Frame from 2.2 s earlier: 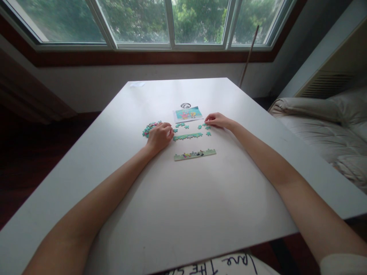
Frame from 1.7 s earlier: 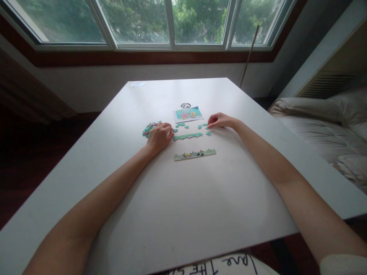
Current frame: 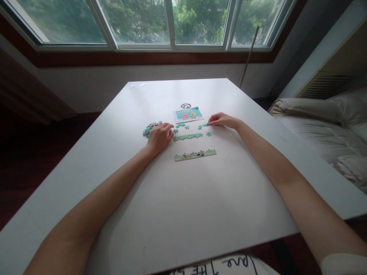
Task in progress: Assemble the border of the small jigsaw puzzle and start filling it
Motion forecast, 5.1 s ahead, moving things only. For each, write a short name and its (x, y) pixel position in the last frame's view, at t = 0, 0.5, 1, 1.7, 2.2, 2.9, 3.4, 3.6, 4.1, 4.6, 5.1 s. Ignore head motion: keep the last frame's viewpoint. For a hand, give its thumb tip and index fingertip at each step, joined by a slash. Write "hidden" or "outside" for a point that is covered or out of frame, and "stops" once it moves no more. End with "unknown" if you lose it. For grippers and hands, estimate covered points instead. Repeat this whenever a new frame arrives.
right hand: (209, 125)/(209, 125) (204, 126)/(202, 125) (202, 128)/(202, 127) (205, 127)/(205, 126) (208, 128)/(207, 127) (212, 128)/(210, 127) (209, 127)/(210, 126) (209, 131)/(209, 129) (209, 135)/(209, 131) stops

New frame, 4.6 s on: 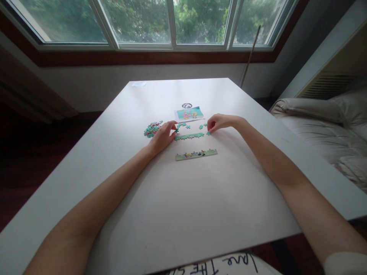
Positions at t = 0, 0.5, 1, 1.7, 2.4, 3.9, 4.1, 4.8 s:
teal jigsaw edge piece: (177, 131) (177, 131) (178, 131) (174, 129) (173, 128) (187, 128) (187, 129) (187, 135)
left hand: (173, 133)/(177, 125) (173, 132)/(178, 126) (176, 132)/(181, 132) (173, 129)/(175, 128) (173, 128)/(173, 127) (190, 131)/(186, 131) stops
right hand: (210, 134)/(210, 132) (210, 135)/(210, 131) (209, 134)/(208, 130) (209, 133)/(209, 130) (209, 130)/(210, 129) (187, 131)/(190, 133) (187, 134)/(190, 132) (187, 134)/(188, 133)

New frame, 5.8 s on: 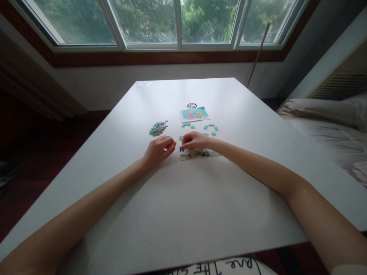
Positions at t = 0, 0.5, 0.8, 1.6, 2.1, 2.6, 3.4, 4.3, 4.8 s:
left hand: (175, 143)/(171, 149) (177, 162)/(183, 163) (177, 162)/(183, 163) (178, 157)/(183, 152) (181, 159)/(182, 151) (179, 158)/(183, 152) (178, 155)/(182, 152) stops
right hand: (182, 148)/(184, 148) (184, 150)/(185, 150) (184, 150)/(185, 150) (183, 141)/(187, 144) (184, 139)/(188, 142) (183, 141)/(188, 144) (203, 110)/(205, 115) (210, 125)/(211, 124) (211, 125)/(211, 124)

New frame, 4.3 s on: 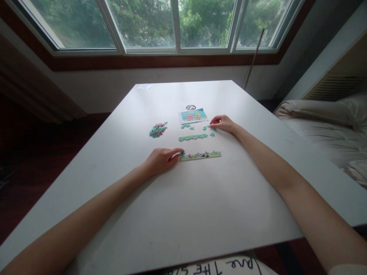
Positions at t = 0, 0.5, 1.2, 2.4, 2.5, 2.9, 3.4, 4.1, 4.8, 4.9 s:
right hand: (210, 126)/(211, 125) (210, 126)/(211, 125) (212, 122)/(211, 123) (213, 124)/(214, 123) (214, 126)/(214, 125) (215, 131)/(214, 127) (215, 131)/(214, 128) (215, 130)/(214, 128) (202, 123)/(205, 123) (196, 124)/(197, 124)

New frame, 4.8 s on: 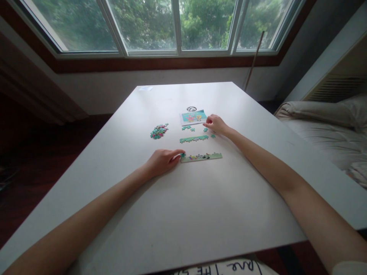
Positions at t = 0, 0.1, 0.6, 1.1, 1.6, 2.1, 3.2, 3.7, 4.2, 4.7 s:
teal jigsaw edge piece: (184, 128) (184, 128) (181, 126) (180, 126) (188, 135) (216, 144) (219, 147) stops
left hand: (178, 157)/(183, 154) (177, 157)/(182, 153) (170, 155)/(177, 149) (169, 155)/(177, 150) (167, 156)/(173, 151) (183, 158)/(183, 151) (186, 157)/(186, 151) stops
right hand: (204, 124)/(207, 125) (198, 126)/(199, 126) (183, 127)/(181, 126) (181, 130)/(179, 128) (189, 137)/(189, 134) (215, 143)/(216, 143) (218, 145)/(219, 145) stops

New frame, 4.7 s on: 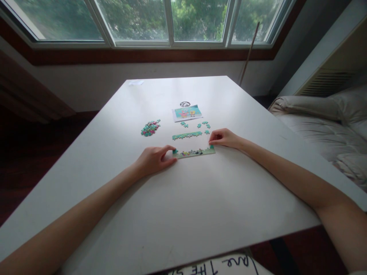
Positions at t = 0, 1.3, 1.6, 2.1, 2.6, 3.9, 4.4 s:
right hand: (210, 145)/(211, 144) (212, 138)/(213, 137) (216, 131)/(217, 130) (215, 131)/(217, 130) (215, 131)/(217, 130) (218, 132)/(210, 127) (214, 132)/(206, 132)

